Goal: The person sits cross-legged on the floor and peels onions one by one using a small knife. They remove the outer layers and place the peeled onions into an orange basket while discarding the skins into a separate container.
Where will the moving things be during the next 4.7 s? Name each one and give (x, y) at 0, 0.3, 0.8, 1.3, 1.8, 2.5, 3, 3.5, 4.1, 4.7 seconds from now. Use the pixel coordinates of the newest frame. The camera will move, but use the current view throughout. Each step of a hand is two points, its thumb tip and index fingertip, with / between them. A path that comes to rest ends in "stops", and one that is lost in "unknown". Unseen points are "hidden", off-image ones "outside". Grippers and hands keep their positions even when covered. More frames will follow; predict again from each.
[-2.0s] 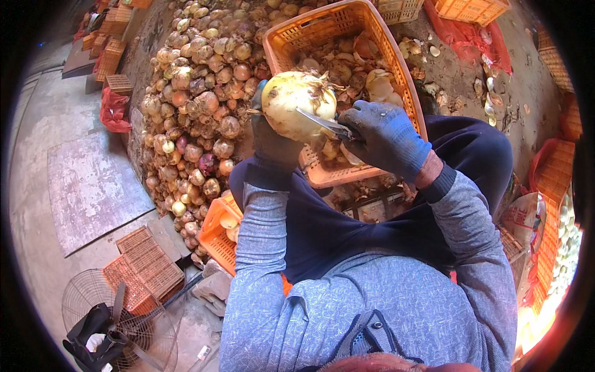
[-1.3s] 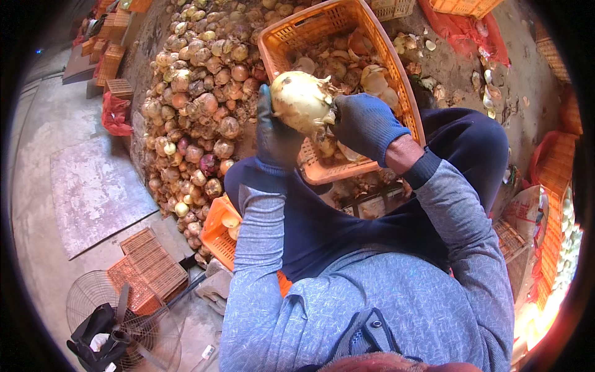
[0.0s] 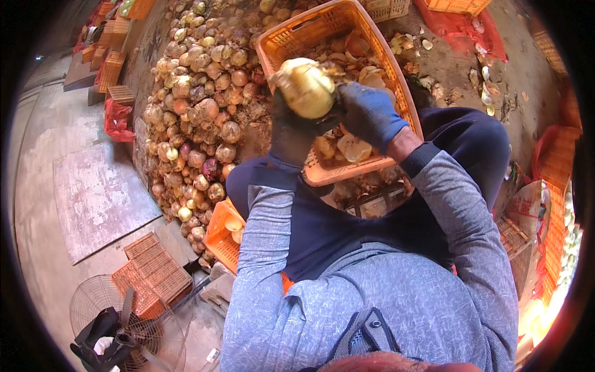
large yellow onion: (305, 88) (296, 90) (289, 139) (285, 142) (282, 140) (280, 137) (281, 137) (281, 137) (279, 136) (287, 123)
small knife: (338, 86) (334, 79) (310, 134) (301, 140) (298, 136) (292, 145) (295, 146) (294, 135) (295, 127) (318, 107)
left hand: (277, 88)/(306, 75) (257, 90)/(293, 71) (259, 142)/(302, 136) (264, 130)/(261, 131) (258, 130)/(263, 128) (256, 129)/(262, 123) (257, 128)/(264, 127) (258, 128)/(264, 124) (256, 126)/(262, 123) (250, 121)/(270, 101)
right hand: (338, 106)/(341, 98) (332, 101)/(341, 91) (316, 150)/(322, 144) (310, 151)/(315, 150) (308, 148)/(310, 147) (298, 161)/(307, 157) (299, 162)/(305, 156) (299, 153)/(308, 148) (303, 143)/(305, 137) (325, 107)/(325, 101)

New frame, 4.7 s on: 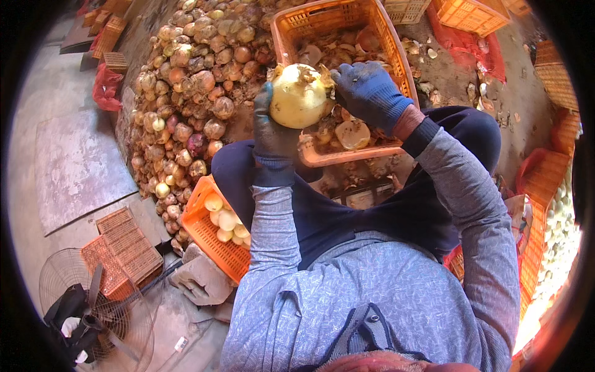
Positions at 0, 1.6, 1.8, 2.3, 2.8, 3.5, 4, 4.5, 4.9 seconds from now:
large yellow onion: (297, 96) (295, 86) (291, 89) (297, 88) (313, 79) (293, 80) (300, 80) (326, 100) (334, 105)
small knife: (331, 86) (352, 116) (347, 119) (341, 109) (380, 81) (321, 86) (371, 83) (380, 108) (375, 128)
left hand: (260, 87)/(284, 72) (314, 102)/(278, 72) (321, 102)/(287, 72) (325, 99)/(287, 73) (315, 92)/(297, 59) (253, 87)/(283, 64) (257, 86)/(295, 64) (284, 85)/(316, 76) (293, 89)/(321, 82)
right hand: (337, 87)/(339, 81) (358, 146)/(358, 142) (354, 151)/(354, 147) (349, 136)/(351, 136) (378, 115)/(376, 122) (309, 112)/(320, 122) (384, 124)/(387, 131) (404, 124)/(416, 126) (383, 146)/(392, 153)

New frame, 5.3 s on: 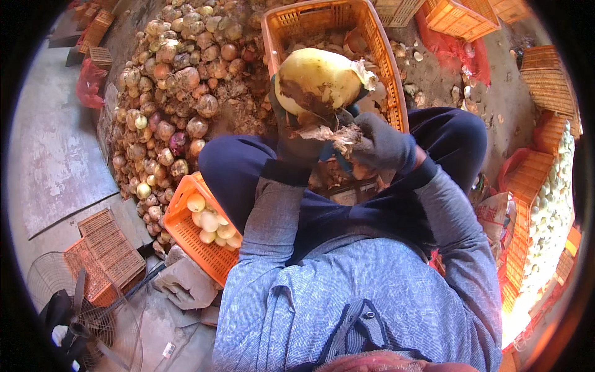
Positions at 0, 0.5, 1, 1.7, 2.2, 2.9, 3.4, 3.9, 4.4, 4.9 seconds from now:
large yellow onion: (318, 84) (323, 103) (332, 113) (344, 122) (343, 112) (350, 125) (350, 118) (330, 110) (338, 115) (324, 105)
small knife: (342, 123) (368, 107) (356, 147) (376, 143) (374, 137) (390, 141) (356, 163) (388, 146) (394, 133) (385, 111)
left hand: (271, 97)/(315, 78) (264, 84)/(319, 70) (278, 88)/(340, 82) (307, 96)/(347, 97) (287, 89)/(343, 87) (318, 102)/(354, 98) (309, 86)/(354, 82) (297, 100)/(330, 72) (299, 106)/(333, 73) (287, 92)/(316, 63)
right hand: (340, 143)/(343, 152) (381, 135)/(389, 142) (345, 164)/(351, 174) (375, 159)/(384, 173) (365, 160)/(367, 164) (403, 163)/(409, 164) (340, 175)/(333, 177) (374, 153)/(378, 172) (384, 137)/(375, 149) (383, 123)/(389, 143)

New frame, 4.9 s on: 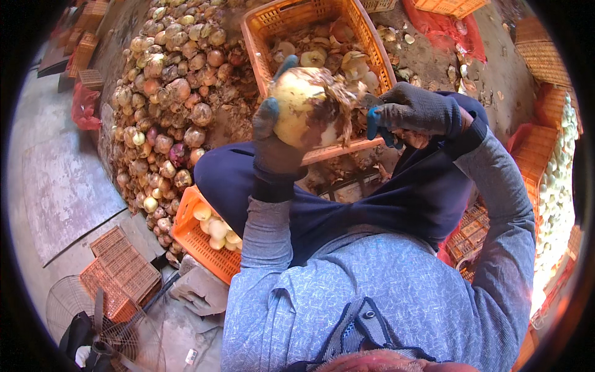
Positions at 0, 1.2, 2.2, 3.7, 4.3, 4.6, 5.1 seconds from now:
large yellow onion: (308, 108) (306, 102) (314, 111) (291, 92) (312, 97) (319, 91) (297, 99)
small knife: (375, 105) (349, 173) (374, 132) (351, 104) (355, 92) (356, 112) (343, 94)
left hand: (265, 102)/(296, 63) (287, 104)/(290, 58) (270, 96)/(311, 76) (248, 94)/(289, 66) (274, 86)/(302, 65) (315, 99)/(314, 78) (297, 107)/(292, 78)
right hand: (372, 120)/(382, 138) (336, 172)/(314, 169) (370, 141)/(372, 141) (350, 127)/(340, 128) (348, 81)/(328, 85) (362, 78)/(340, 73) (337, 94)/(329, 111)

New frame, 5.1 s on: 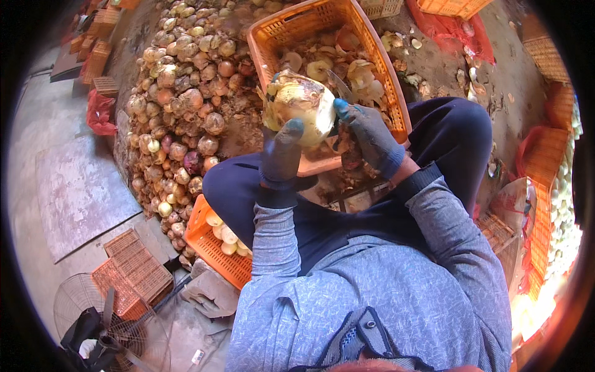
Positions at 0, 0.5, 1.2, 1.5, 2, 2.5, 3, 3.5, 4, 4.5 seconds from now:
large yellow onion: (300, 111) (315, 104) (317, 118) (324, 120) (328, 123) (321, 120) (315, 110) (301, 110) stops
small knife: (346, 104) (354, 97) (352, 84) (344, 93) (353, 81) (351, 87) (354, 86) (347, 84) (332, 118) (354, 125)
left hand: (298, 120)/(294, 90) (329, 134)/(309, 92) (322, 124)/(306, 86) (344, 139)/(320, 92) (341, 139)/(324, 97) (299, 108)/(315, 101) (308, 110)/(310, 88) (281, 117)/(297, 93) (276, 102)/(281, 88) (274, 103)/(292, 89)
right hand: (339, 104)/(333, 121) (351, 89)/(331, 94) (339, 101)/(338, 96) (330, 124)/(331, 100) (341, 100)/(343, 96) (338, 103)/(334, 97) (342, 91)/(331, 88) (338, 105)/(330, 92) (344, 128)/(339, 115) (363, 134)/(360, 122)

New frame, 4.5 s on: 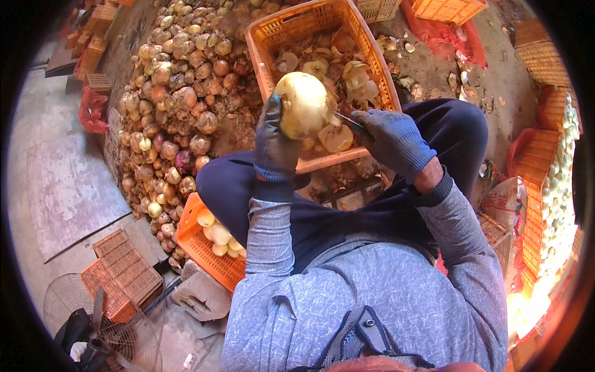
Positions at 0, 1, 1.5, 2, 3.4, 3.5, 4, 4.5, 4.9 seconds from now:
large yellow onion: (303, 105) (301, 104) (294, 100) (300, 101) (312, 103) (315, 106) (320, 103) (328, 102) (334, 107)
small knife: (351, 122) (342, 114) (358, 110) (341, 114) (384, 40) (376, 57) (354, 98) (356, 82) (362, 75)
left hand: (273, 98)/(291, 86) (323, 125)/(306, 97) (320, 134)/(296, 101) (316, 123)/(295, 92) (283, 94)/(303, 85) (285, 97)/(312, 89) (292, 96)/(323, 88) (322, 114)/(321, 93) (341, 126)/(335, 99)
right hand: (359, 131)/(357, 119) (352, 125)/(348, 107) (364, 123)/(357, 104) (357, 118)/(356, 103) (378, 61)/(381, 65) (380, 76)/(380, 75) (357, 103)/(358, 97) (356, 92)/(362, 101) (359, 96)/(362, 98)

